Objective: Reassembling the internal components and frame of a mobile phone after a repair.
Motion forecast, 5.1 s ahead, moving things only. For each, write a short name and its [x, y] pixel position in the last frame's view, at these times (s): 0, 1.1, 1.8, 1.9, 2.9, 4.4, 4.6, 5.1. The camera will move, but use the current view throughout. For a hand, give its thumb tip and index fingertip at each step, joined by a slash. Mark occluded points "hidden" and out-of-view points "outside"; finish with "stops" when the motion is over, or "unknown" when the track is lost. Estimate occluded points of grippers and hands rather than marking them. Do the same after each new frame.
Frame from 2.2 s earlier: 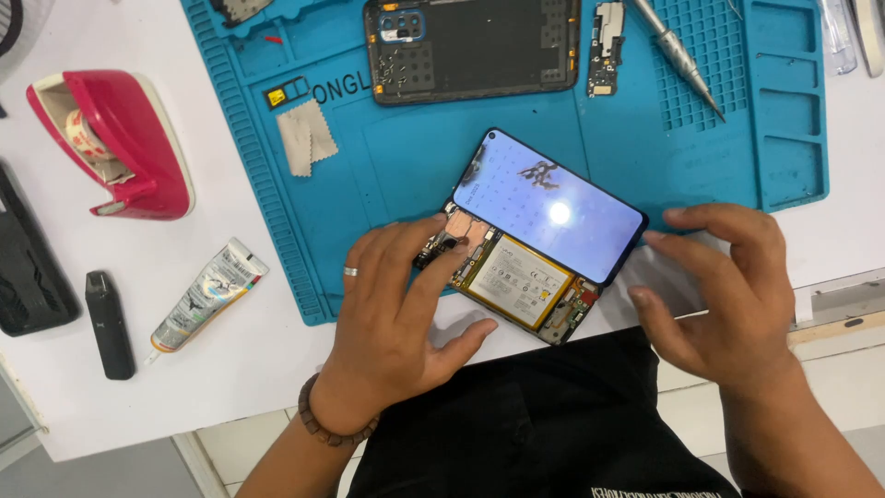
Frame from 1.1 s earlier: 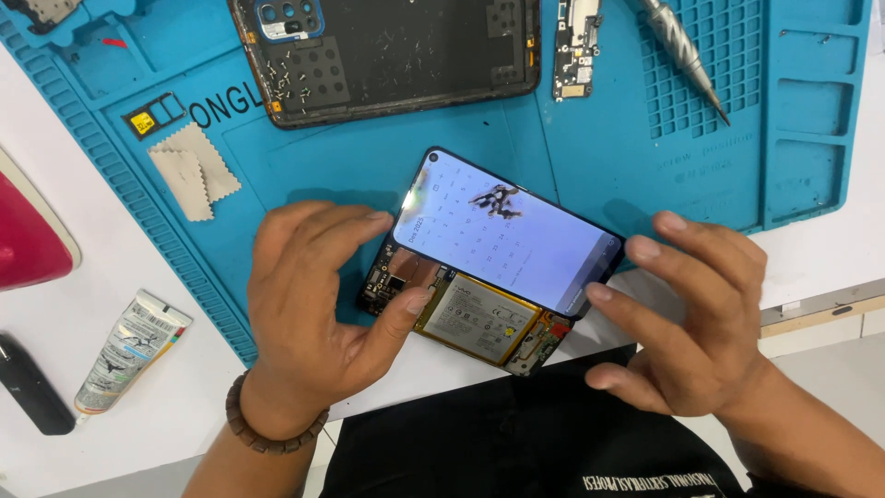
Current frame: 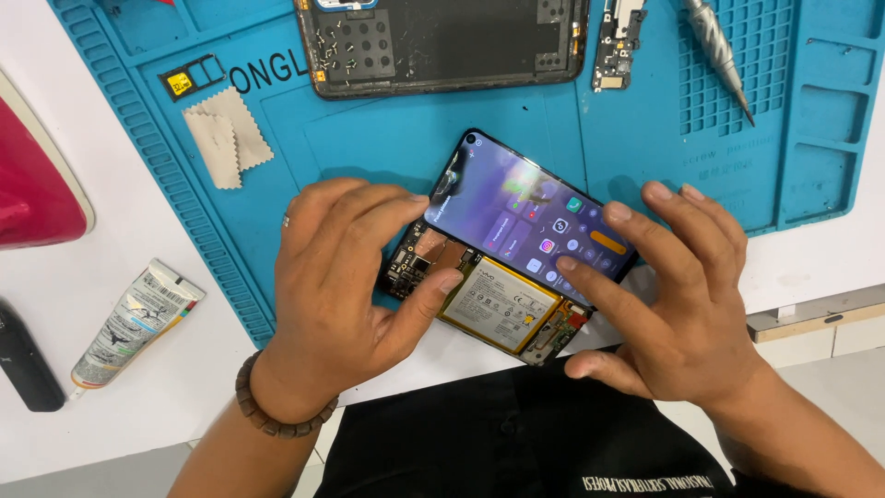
left hand: [455, 270]/[418, 205] [451, 264]/[418, 204] [394, 320]/[399, 304] [419, 325]/[420, 301] [492, 262]/[476, 269] [479, 263]/[468, 267] [463, 281]/[439, 250] [492, 364]/[473, 322]
right hand: [568, 382]/[567, 264] [586, 381]/[594, 260] [591, 328]/[616, 273] [589, 326]/[612, 275] [610, 343]/[616, 294] [613, 333]/[615, 292] [617, 319]/[630, 278] [609, 309]/[604, 273]

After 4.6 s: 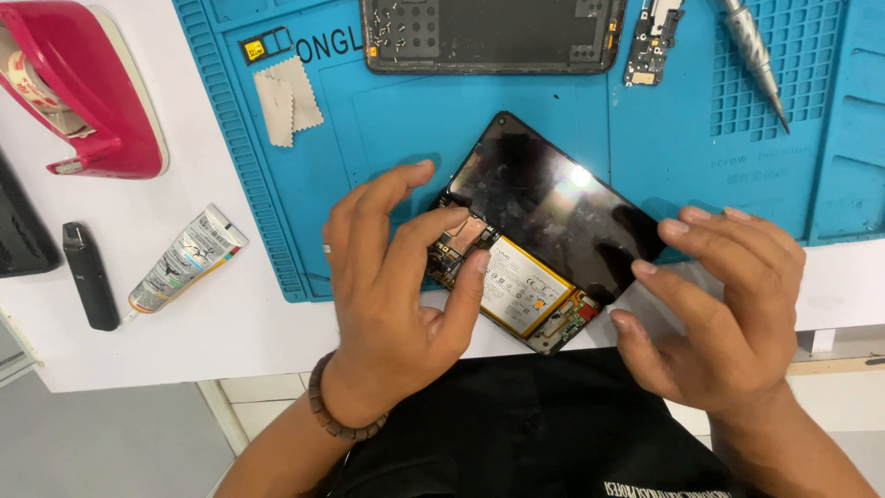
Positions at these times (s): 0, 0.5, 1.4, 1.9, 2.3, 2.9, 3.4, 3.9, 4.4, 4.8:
black phone display panel: [557, 208] [557, 208] [543, 204] [533, 204] [527, 203] [537, 209] [545, 205] [646, 139] [674, 160] [602, 166]
phone midframe with battery: [510, 281] [510, 281] [506, 273] [503, 274] [507, 273] [511, 272] [510, 272] [511, 278] [473, 337] [440, 299]
left hand: [478, 249]/[459, 217] [496, 333]/[482, 290] [502, 328]/[475, 300] [495, 334]/[470, 303] [499, 331]/[472, 300] [502, 330]/[469, 299] [509, 336]/[476, 300] [462, 293]/[507, 255] [440, 368]/[427, 377] [376, 435]/[394, 373]
right hand: [625, 311]/[643, 273] [619, 302]/[617, 264] [578, 308]/[566, 308] [549, 299]/[549, 311] [541, 297]/[544, 307] [587, 307]/[569, 313] [605, 295]/[612, 281] [747, 223]/[750, 208] [773, 241]/[773, 233] [663, 262]/[650, 264]

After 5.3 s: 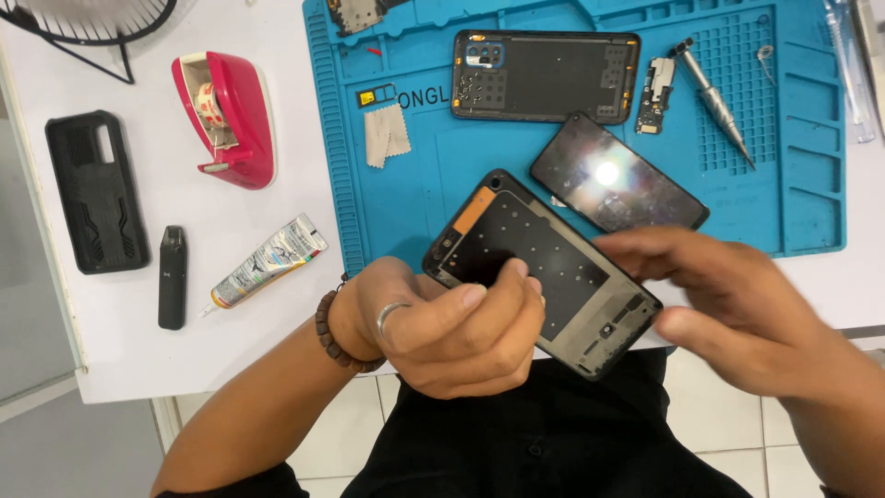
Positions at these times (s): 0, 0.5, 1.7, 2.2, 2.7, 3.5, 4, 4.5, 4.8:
black phone display panel: [618, 183] [618, 183] [618, 183] [618, 183] [622, 199] [526, 171] [501, 171] [495, 175] [491, 183]
phone midframe with battery: [542, 274] [517, 194] [508, 209] [509, 226] [480, 194] [419, 190] [415, 146] [424, 133] [431, 141]
left hand: [529, 319]/[525, 302] [523, 232]/[495, 150] [459, 190]/[457, 171] [482, 251]/[513, 155] [470, 234]/[477, 124] [441, 238]/[437, 119] [459, 227]/[452, 112] [468, 234]/[453, 123] [478, 243]/[469, 129]
right hand: [660, 316]/[601, 244] [563, 242]/[556, 224] [556, 254]/[553, 236] [552, 261]/[531, 260] [612, 254]/[663, 156] [594, 206]/[592, 168] [575, 204]/[579, 166] [551, 192]/[550, 171] [535, 195]/[525, 163]

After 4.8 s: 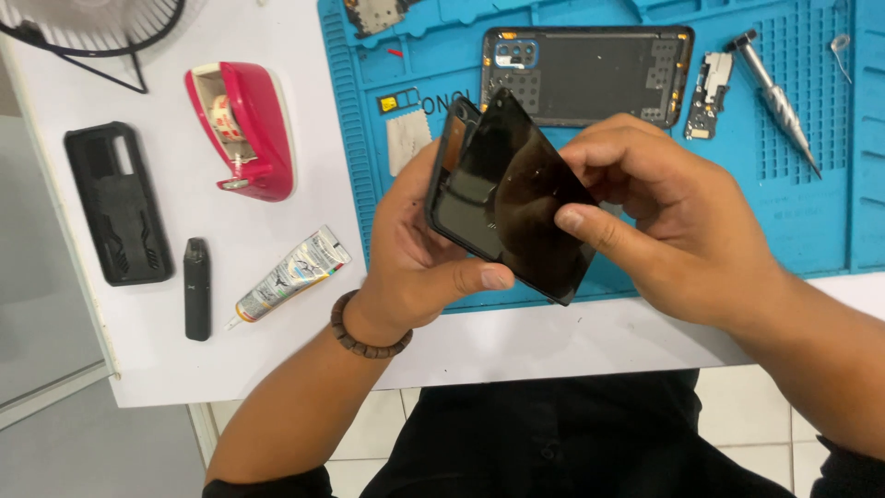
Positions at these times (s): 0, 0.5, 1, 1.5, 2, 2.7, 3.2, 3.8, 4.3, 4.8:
black phone display panel: [516, 196] [511, 200] [509, 212] [510, 217] [534, 231] [502, 241] [497, 240] [486, 173] [458, 168] outside
phone midframe with battery: [451, 159] [461, 180] [469, 193] [484, 209] [531, 223] [495, 216] [488, 215] hidden hidden hidden
left hand: [506, 272]/[493, 142] [513, 279]/[489, 132] [521, 287]/[496, 140] [532, 294]/[505, 142] [514, 286]/[517, 197] [460, 230]/[475, 202] [453, 218]/[469, 175] [498, 219]/[478, 181] [462, 219]/[455, 192] [26, 277]/outside
right hand: [565, 211]/[554, 175] [549, 233]/[547, 149] [549, 237]/[545, 160] [548, 242]/[543, 165] [545, 255]/[550, 224] [555, 249]/[552, 244] [555, 242]/[555, 241] [558, 216]/[559, 216] [549, 227]/[545, 185] [263, 193]/[268, 186]

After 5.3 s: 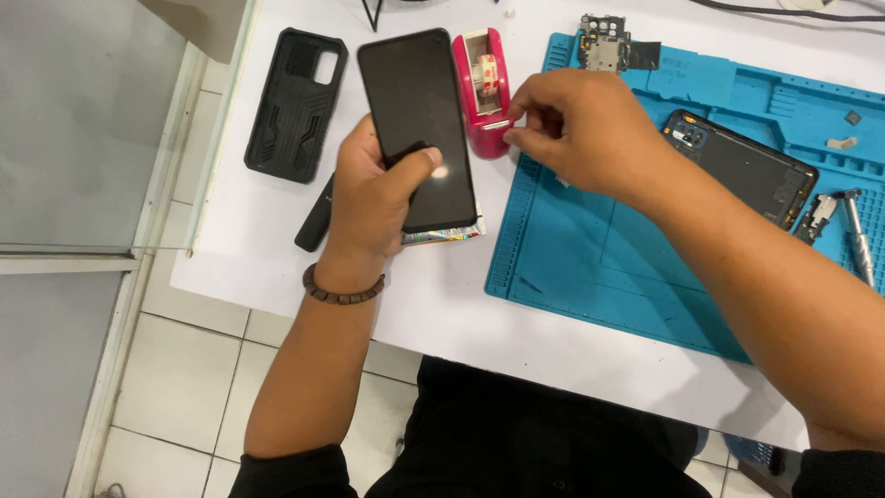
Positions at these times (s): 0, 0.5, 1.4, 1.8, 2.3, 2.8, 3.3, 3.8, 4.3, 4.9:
black phone display panel: [418, 131] [456, 143] [499, 156] [504, 153] [502, 156] [515, 164] [757, 187] [708, 197] [710, 202] [711, 207]
pink tape dispenser: [483, 91] [493, 79] [488, 61] [485, 70] [489, 56] [519, 98] stops
small piece of clear tape: hidden hidden hidden hidden hidden hidden [792, 255] [748, 250] [731, 253] [732, 254]
left hand: [433, 152]/[424, 133] [467, 163]/[449, 158] [496, 185]/[494, 164] [497, 184]/[494, 168] [501, 184]/[497, 170] [531, 193]/[521, 166] [782, 224]/[760, 166] [729, 234]/[710, 173] [732, 239]/[708, 185] [733, 243]/[710, 200]
right hand: [513, 133]/[519, 124] [509, 106]/[512, 118] [511, 141]/[512, 148] [522, 150]/[523, 158] [520, 145]/[525, 158] [601, 187]/[601, 199] [815, 246]/[793, 254] [768, 247]/[758, 249] [743, 249]/[749, 251] [735, 253]/[748, 253]

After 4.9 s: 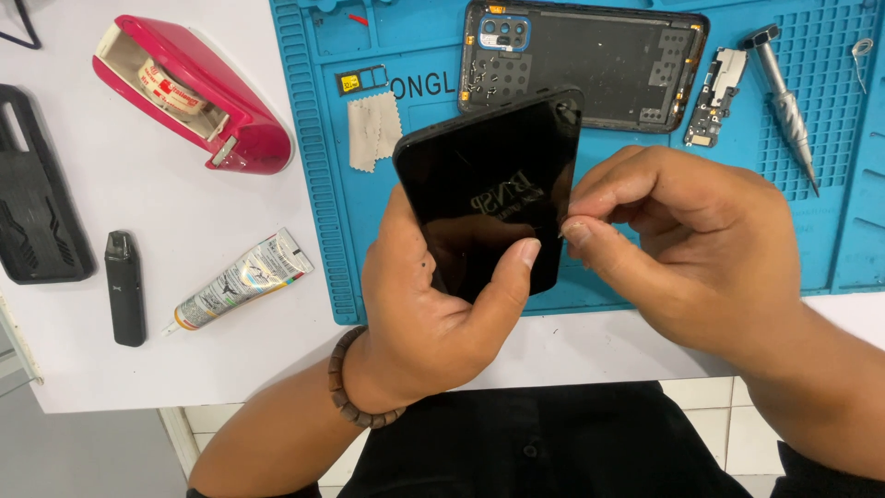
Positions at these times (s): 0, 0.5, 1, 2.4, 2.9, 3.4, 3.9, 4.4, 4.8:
black phone display panel: [491, 196] [481, 209] [462, 204] [513, 262] [503, 273] [502, 270] [506, 259] [482, 223] [467, 211]
phone midframe with battery: [489, 183] [479, 195] [463, 193] [520, 261] [510, 264] [509, 261] [513, 251] [490, 210] [477, 201]
left hand: [530, 246]/[491, 183] [529, 261]/[482, 179] [520, 260]/[473, 191] [579, 352]/[525, 254] [560, 346]/[514, 257] [558, 343]/[520, 254] [549, 327]/[513, 234] [524, 270]/[485, 184] [514, 249]/[463, 158]
right hand: [567, 226]/[581, 226] [559, 225]/[573, 231] [550, 274]/[560, 217] [550, 382]/[573, 324] [549, 364]/[566, 317] [560, 331]/[558, 321] [565, 304]/[565, 312] [583, 250]/[588, 252] [552, 236]/[567, 239]

